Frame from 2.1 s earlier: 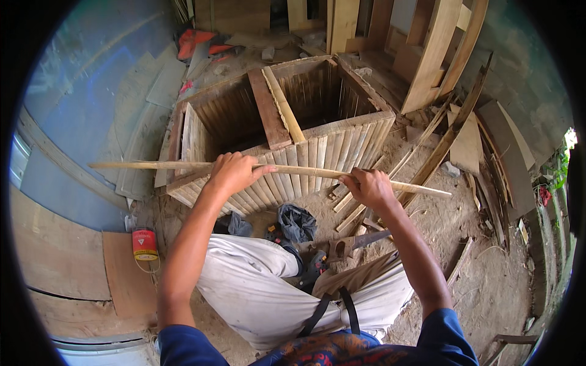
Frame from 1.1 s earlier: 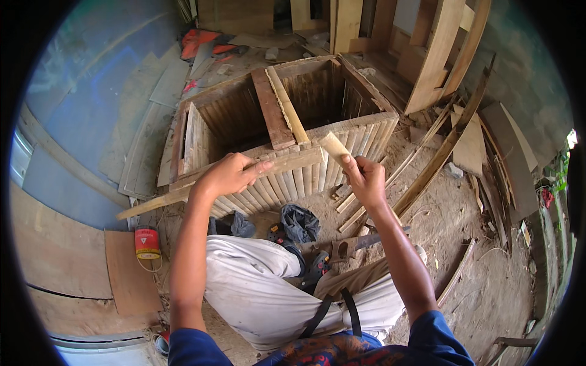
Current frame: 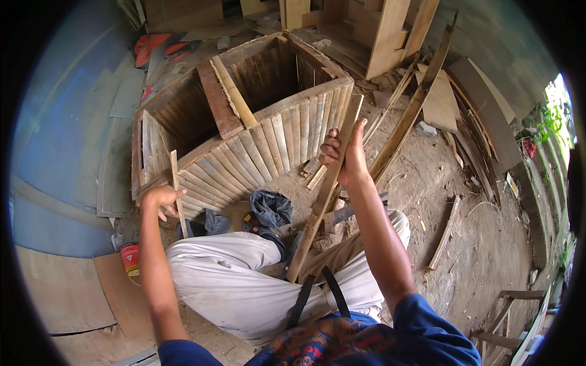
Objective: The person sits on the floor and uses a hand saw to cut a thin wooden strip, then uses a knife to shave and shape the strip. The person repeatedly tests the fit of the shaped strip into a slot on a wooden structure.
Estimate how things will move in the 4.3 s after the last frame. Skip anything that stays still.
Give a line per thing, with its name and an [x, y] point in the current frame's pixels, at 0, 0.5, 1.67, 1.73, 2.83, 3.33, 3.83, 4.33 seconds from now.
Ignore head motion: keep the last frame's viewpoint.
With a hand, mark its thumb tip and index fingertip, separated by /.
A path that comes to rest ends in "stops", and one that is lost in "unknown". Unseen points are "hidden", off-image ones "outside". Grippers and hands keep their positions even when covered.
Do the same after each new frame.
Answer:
flat bamboo strip with a node: [330, 183] [331, 198] [317, 150] [318, 149] [306, 146] [284, 163] [304, 174] [310, 174]
plain bamboo strip offcut: [179, 199] [198, 199] stops
machete with wooden handle: [335, 209] hidden [341, 199] [341, 198] [364, 187] [365, 173] [382, 185] [303, 191]
left hand: [185, 188]/[180, 201] [285, 219]/[285, 216] [294, 221]/[289, 224] [296, 219]/[291, 222] [281, 200]/[301, 211] [281, 217]/[287, 212] [293, 243]/[300, 226] [309, 226]/[312, 215]
right hand: [364, 121]/[336, 136] [380, 132]/[348, 131] [333, 211]/[342, 209] [334, 211]/[343, 210] [354, 199]/[357, 199] [343, 192]/[348, 182] [364, 205]/[375, 204] [334, 214]/[342, 205]

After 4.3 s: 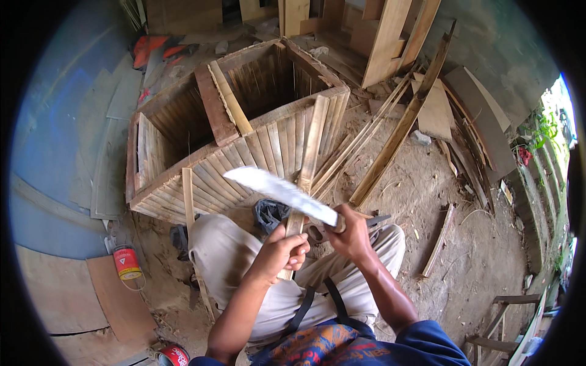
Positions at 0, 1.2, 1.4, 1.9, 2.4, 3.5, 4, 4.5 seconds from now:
flat bamboo strip with a node: [305, 183] [324, 194] [326, 203] [328, 191] [326, 194] [322, 174] [241, 136] [201, 170]
machete with wooden handle: [298, 199] [308, 207] [347, 189] [301, 221] [299, 218] [366, 201] [329, 207] [325, 197]
left hand: [303, 235]/[306, 224] [322, 261]/[316, 247] [319, 267]/[314, 254] [325, 257]/[321, 250] [324, 255]/[320, 248] [317, 236]/[316, 240] [298, 233]/[297, 223] [187, 185]/[231, 151]
right hand: [328, 223]/[336, 214] [339, 222]/[347, 220] [351, 210]/[358, 210] [336, 234]/[343, 225] [333, 229]/[341, 223] [354, 206]/[355, 211] [313, 237]/[307, 232] [304, 227]/[306, 222]

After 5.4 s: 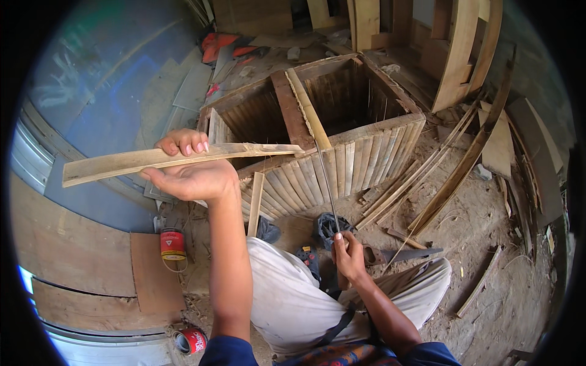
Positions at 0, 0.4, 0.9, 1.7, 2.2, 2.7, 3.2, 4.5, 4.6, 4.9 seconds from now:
flat bamboo strip with a node: [188, 156] [192, 166] [200, 166] [187, 174] [174, 181] [181, 171] [181, 169] [339, 191] [336, 188] [371, 206]
machete with wooden handle: [335, 218] [270, 182] [285, 169] [274, 191] [289, 184] [272, 187] [269, 185] [455, 214] [457, 214] [476, 204]
left hand: [139, 173]/[179, 151] [152, 188]/[191, 161] [150, 192]/[189, 165] [136, 190]/[170, 173] [146, 196]/[175, 177] [145, 181]/[176, 166] [154, 177]/[183, 164] [212, 149]/[186, 147] [212, 148]/[171, 155] [291, 221]/[288, 201]
right hand: [336, 235]/[334, 240] [289, 217]/[293, 216] [289, 200]/[290, 208] [293, 217]/[299, 222] [291, 199]/[292, 221] [288, 217]/[291, 227] [287, 208]/[293, 229] [448, 203]/[439, 199] [452, 203]/[443, 199] [474, 192]/[465, 190]

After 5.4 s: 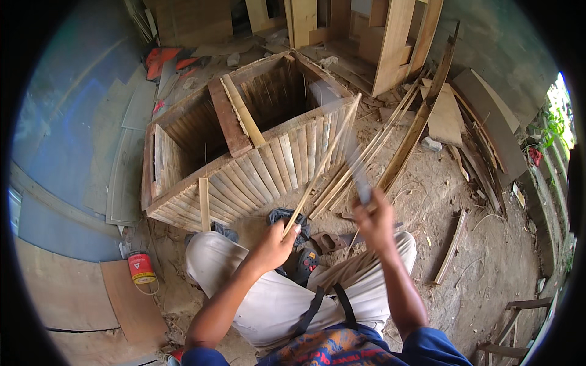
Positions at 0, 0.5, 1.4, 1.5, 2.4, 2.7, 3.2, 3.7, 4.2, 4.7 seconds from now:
flat bamboo strip with a node: [316, 178] [314, 183] [307, 178] [302, 178] [308, 185] [323, 196] [314, 182] [309, 185] [310, 193] [323, 188]
machete with wooden handle: [355, 165] [366, 155] [374, 196] [347, 209] [292, 224] [383, 168] [281, 240] [368, 172] [342, 180] [361, 181]
left hand: [299, 228]/[295, 233] [291, 245]/[292, 248] [294, 222]/[303, 227] [293, 217]/[296, 226] [283, 218]/[290, 237] [289, 237]/[295, 252] [291, 217]/[297, 235] [286, 225]/[289, 238] [293, 228]/[293, 236] [293, 227]/[294, 248]
right hand: [357, 205]/[357, 201] [365, 179]/[367, 183] [369, 208]/[364, 208] [345, 222]/[343, 219] [328, 234]/[330, 228] [382, 182]/[381, 186] [318, 241]/[321, 234] [375, 197]/[374, 198] [359, 201]/[361, 203] [374, 207]/[373, 206]

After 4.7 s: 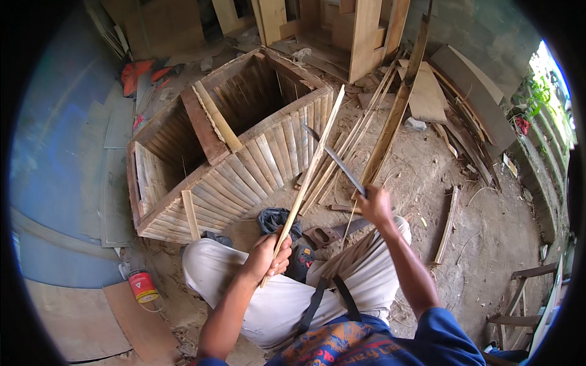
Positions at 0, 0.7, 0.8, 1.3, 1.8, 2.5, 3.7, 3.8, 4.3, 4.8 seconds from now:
flat bamboo strip with a node: [305, 185] [325, 187] [324, 188] [334, 185] [305, 179] [324, 185] [285, 144] [219, 147] [218, 203] [275, 218]
machete with wooden handle: [346, 171] [356, 165] [355, 164] [362, 168] [284, 232] [395, 163] [383, 185] [362, 195] [341, 198] [378, 184]
left hand: [280, 229]/[284, 250] [300, 235]/[299, 221] [299, 234]/[298, 222] [306, 249]/[308, 254] [307, 248]/[303, 245] [305, 264]/[298, 266] [278, 234]/[291, 237] [262, 235]/[276, 229] [281, 218]/[294, 213] [261, 214]/[250, 217]
right hand: [362, 197]/[361, 195] [330, 182]/[331, 182] [328, 183]/[329, 183] [345, 182]/[336, 179] [312, 242]/[318, 233] [393, 173]/[397, 180] [369, 194]/[368, 205] [345, 211]/[341, 221] [304, 226]/[301, 227] [366, 188]/[359, 196]

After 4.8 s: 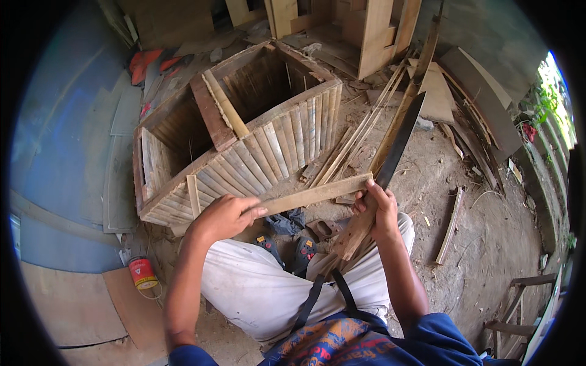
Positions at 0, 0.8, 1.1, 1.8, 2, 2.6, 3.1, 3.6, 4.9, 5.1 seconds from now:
flat bamboo strip with a node: [279, 205] [291, 219] [294, 221] [305, 231] [301, 221] [309, 232] [338, 197] [253, 146] [283, 200] [290, 201]
machete with wooden handle: [384, 177] [339, 175] [346, 183] [364, 163] [340, 203] [346, 182] [378, 153] [324, 215] [337, 219] [341, 217]
left hand: [266, 200]/[254, 203] [295, 230]/[300, 220] [297, 237]/[302, 227] [303, 247]/[307, 253] [297, 225]/[308, 237] [295, 220]/[322, 238] [311, 240]/[318, 250] [291, 216]/[287, 203] [246, 199]/[267, 195] [263, 186]/[277, 193]
right hand: [371, 180]/[365, 188] [356, 193]/[360, 189] [354, 196]/[358, 196] [365, 191]/[367, 194] [353, 217]/[359, 218] [326, 193]/[325, 203] [358, 163]/[356, 175] [308, 244]/[309, 235] [331, 241]/[334, 242] [333, 235]/[336, 235]

